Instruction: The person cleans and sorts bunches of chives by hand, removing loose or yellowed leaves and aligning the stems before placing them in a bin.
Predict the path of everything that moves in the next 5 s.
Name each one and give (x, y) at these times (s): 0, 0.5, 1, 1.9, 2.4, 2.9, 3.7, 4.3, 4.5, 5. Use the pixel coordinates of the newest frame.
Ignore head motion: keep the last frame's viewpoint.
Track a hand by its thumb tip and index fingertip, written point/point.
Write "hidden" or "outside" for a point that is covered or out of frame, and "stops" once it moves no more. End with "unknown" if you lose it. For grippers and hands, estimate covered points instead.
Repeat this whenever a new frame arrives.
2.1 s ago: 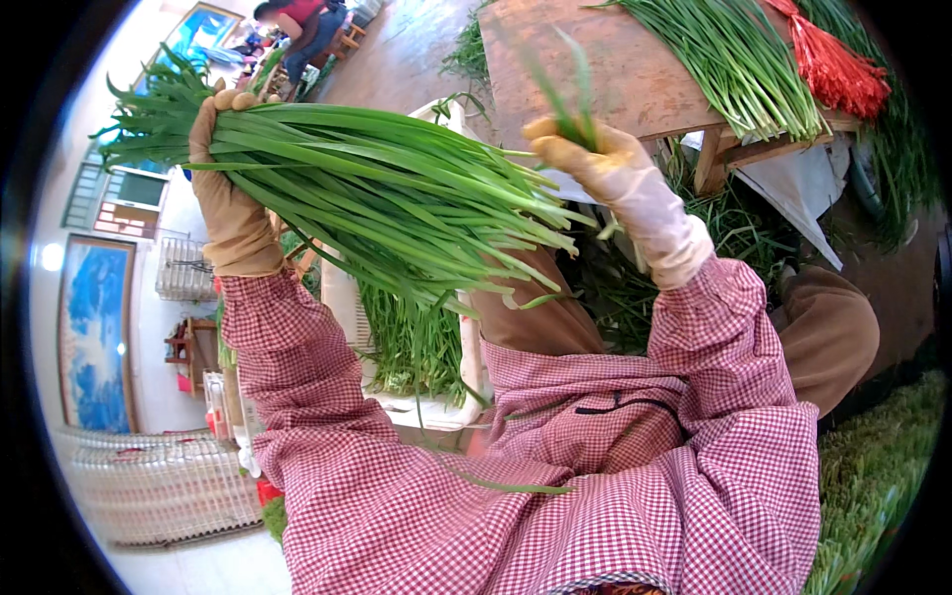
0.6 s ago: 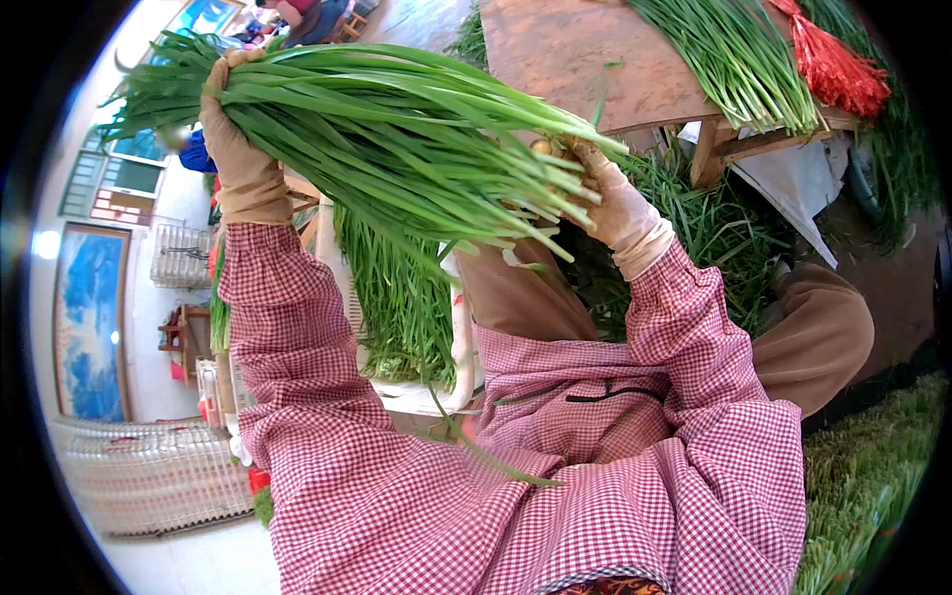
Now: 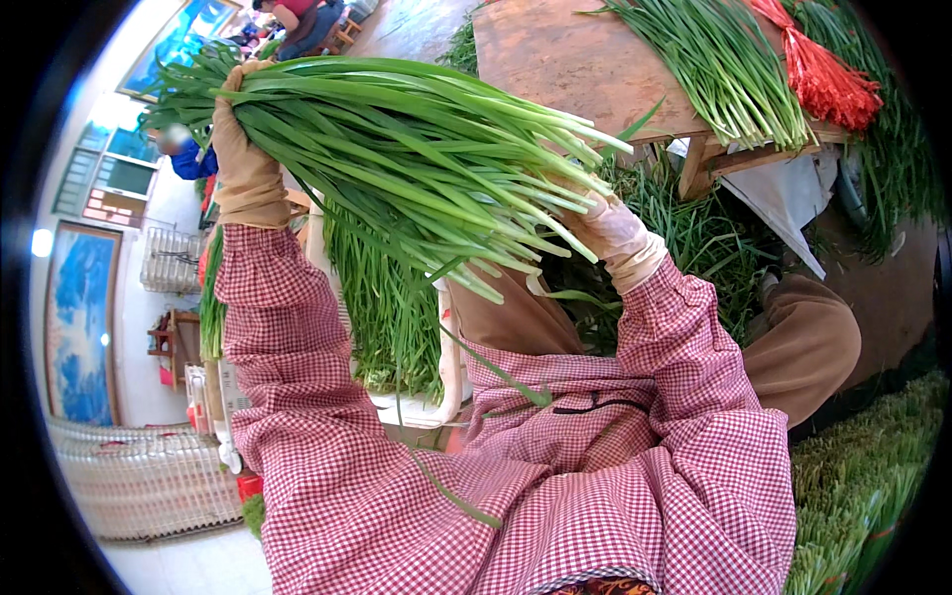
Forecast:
bunch of green chives: (394, 146) (393, 148) (394, 151) (358, 129) (358, 104) (352, 86) (390, 89) (377, 99) (379, 101) (389, 109)
left hand: (234, 82)/(256, 61) (223, 104)/(238, 75) (238, 95)/(237, 64) (218, 91)/(231, 80) (204, 76)/(212, 61) (199, 71)/(217, 55) (238, 53)/(254, 42) (218, 68)/(231, 53) (227, 73)/(229, 57) (202, 80)/(212, 62)
right hand: (558, 184)/(532, 144) (568, 184)/(525, 160) (562, 203)/(528, 164) (681, 243)/(699, 225) (550, 154)/(514, 168) (645, 244)/(655, 234) (528, 156)/(500, 137) (633, 187)/(605, 193) (578, 208)/(561, 204) (582, 208)/(554, 229)

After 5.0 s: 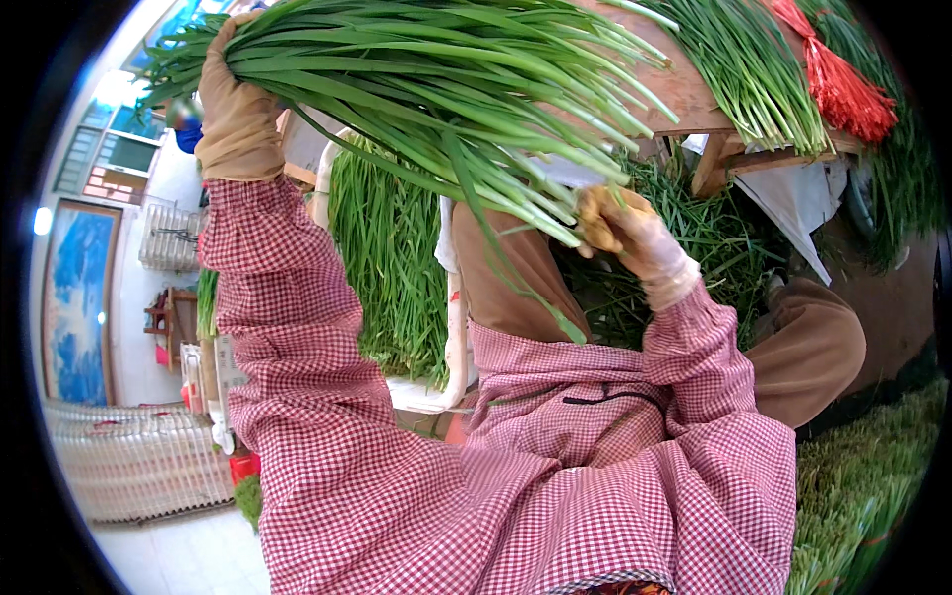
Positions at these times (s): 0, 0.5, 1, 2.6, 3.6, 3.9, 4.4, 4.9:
bunch of green chives: (414, 82) (421, 78) (437, 76) (412, 28) (450, 43) (464, 47) (481, 32) (492, 25)
single chive leaf: hidden hidden hidden hidden (676, 144) (691, 127) (590, 182) (594, 167)
left hand: (220, 41)/(232, 23) (243, 17)/outside outside outside outside outside outside outside
right hand: (610, 194)/(579, 213) (566, 177)/(532, 168) (565, 172)/(543, 149) (655, 242)/(658, 229) (669, 63)/(631, 105) (691, 36)/(640, 75) (603, 151)/(555, 147) (567, 117)/(550, 112)

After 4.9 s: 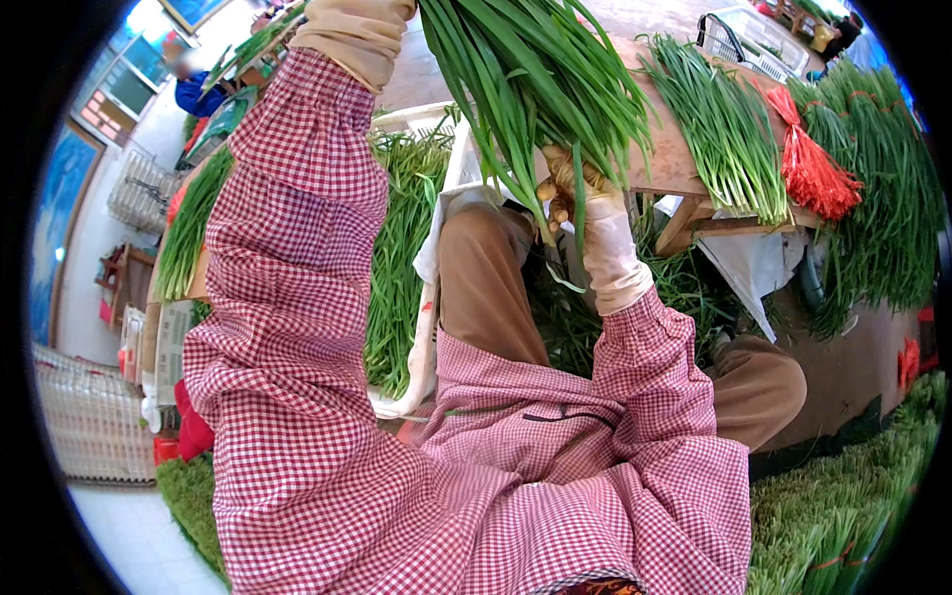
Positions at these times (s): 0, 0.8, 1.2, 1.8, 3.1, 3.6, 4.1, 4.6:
bunch of green chives: (524, 67) (511, 80) (436, 73) (411, 72) (443, 69) (423, 74) (536, 8) (656, 41)
left hand: outside outside outside outside outside outside outside (686, 7)/outside
right hand: (566, 161)/(549, 155) (589, 191)/(573, 198) (627, 285)/(632, 275) (556, 259)/(552, 275) (542, 177)/(555, 179) (624, 317)/(638, 302) (515, 110)/(587, 5) (587, 82)/(650, 18)

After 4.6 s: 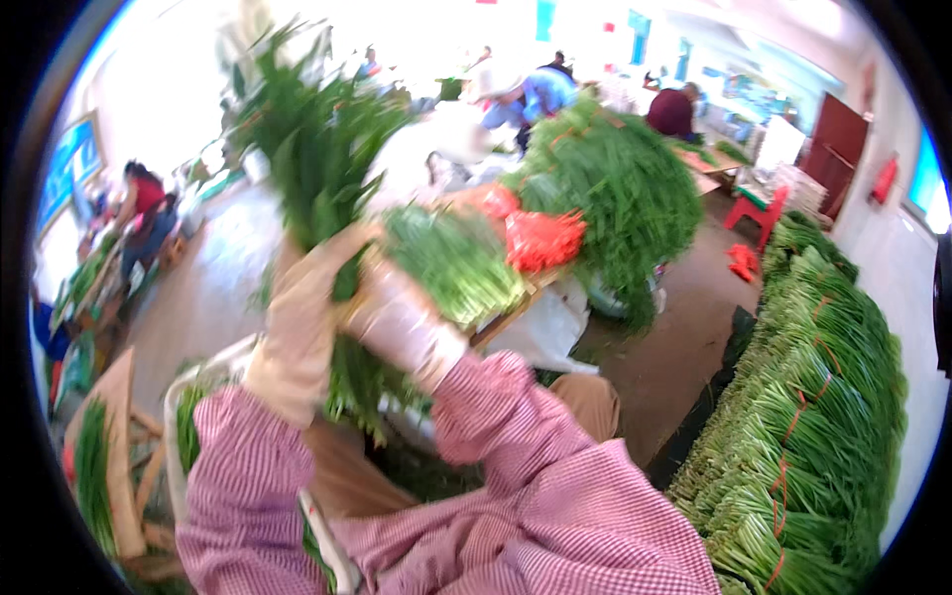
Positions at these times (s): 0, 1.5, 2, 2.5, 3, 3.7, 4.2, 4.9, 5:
bunch of green chives: (342, 253) (409, 333) (383, 312) (355, 324) (354, 323) (366, 307) (364, 304) stops
left hand: (341, 231)/(350, 202) (350, 354)/(327, 324) (375, 355)/(350, 307) (330, 336)/(307, 315) (355, 346)/(323, 309) (356, 324)/(335, 295) (365, 336)/(369, 304) (378, 328)/(394, 302) (378, 329)/(394, 302)
right hand: (316, 300)/(343, 227) (388, 247)/(369, 253) (370, 233)/(353, 243) (414, 261)/(415, 267) (391, 349)/(393, 302) (398, 323)/(401, 281) (414, 346)/(394, 321) (414, 350)/(397, 335) (413, 350)/(398, 337)

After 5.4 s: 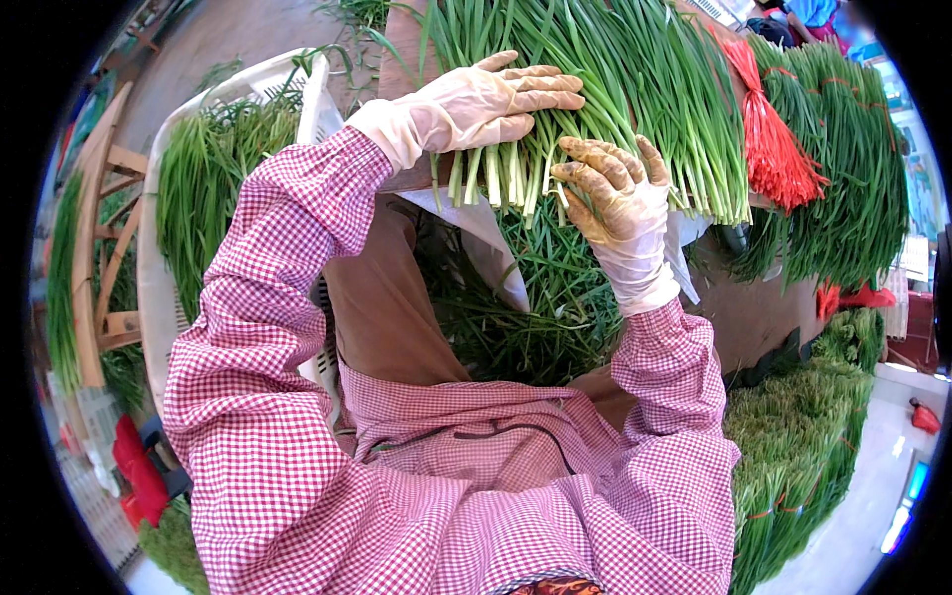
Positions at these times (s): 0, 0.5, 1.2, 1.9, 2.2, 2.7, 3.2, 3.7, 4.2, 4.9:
bunch of green chives: (543, 74) (548, 71) (534, 68) (540, 66) (536, 64) (533, 62) (546, 67) (533, 58) (526, 66) (523, 61)
left hand: (539, 136)/(575, 102) (541, 133)/(577, 103) (544, 125)/(577, 101) (543, 124)/(580, 102) (536, 124)/(570, 97) (533, 120)/(569, 95) (540, 124)/(576, 96) (492, 116)/(549, 79) (499, 114)/(539, 71) (506, 134)/(520, 59)
right hand: (566, 195)/(564, 173) (579, 203)/(584, 187) (548, 168)/(558, 145) (618, 432)/(610, 410) (585, 233)/(590, 211) (541, 158)/(553, 144) (597, 467)/(586, 458) (539, 147)/(544, 113) (644, 189)/(632, 172) (533, 142)/(544, 134)

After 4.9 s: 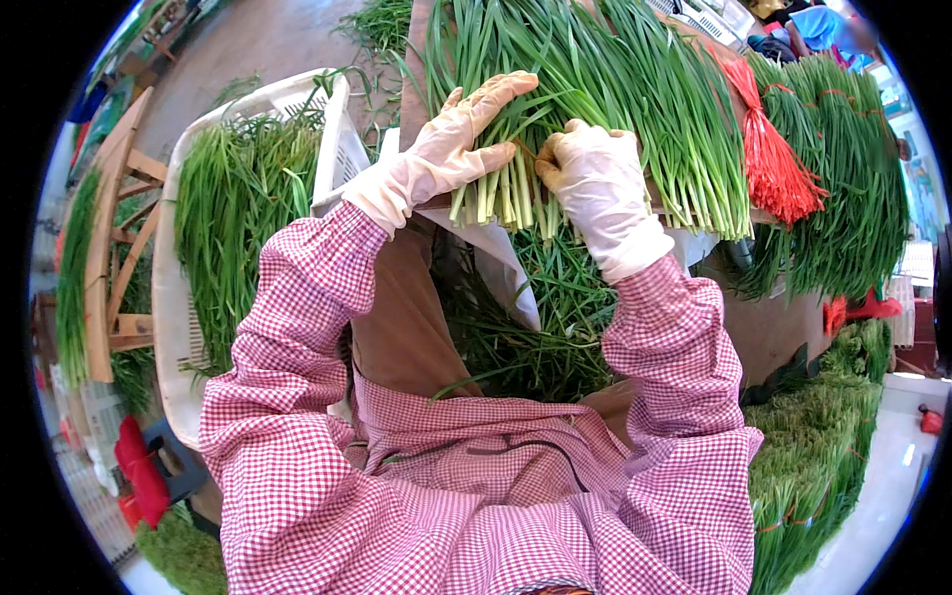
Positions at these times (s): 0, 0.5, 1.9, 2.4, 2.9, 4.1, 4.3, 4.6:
bunch of green chives: (535, 86) (548, 79) (525, 93) (519, 88) (517, 95) (544, 98) (552, 100) (544, 107)
left hand: (520, 155)/(533, 85) (534, 160)/(554, 104) (426, 147)/(440, 86) (447, 131)/(466, 79) (455, 144)/(476, 97) (514, 134)/(538, 93) (510, 133)/(538, 95) (480, 124)/(501, 85)
right hand: (544, 164)/(555, 156) (587, 134)/(584, 129) (507, 219)/(506, 175) (531, 163)/(524, 127) (535, 138)/(537, 128) (546, 159)/(549, 145) (588, 97)/(588, 91) (549, 395)/(545, 386)

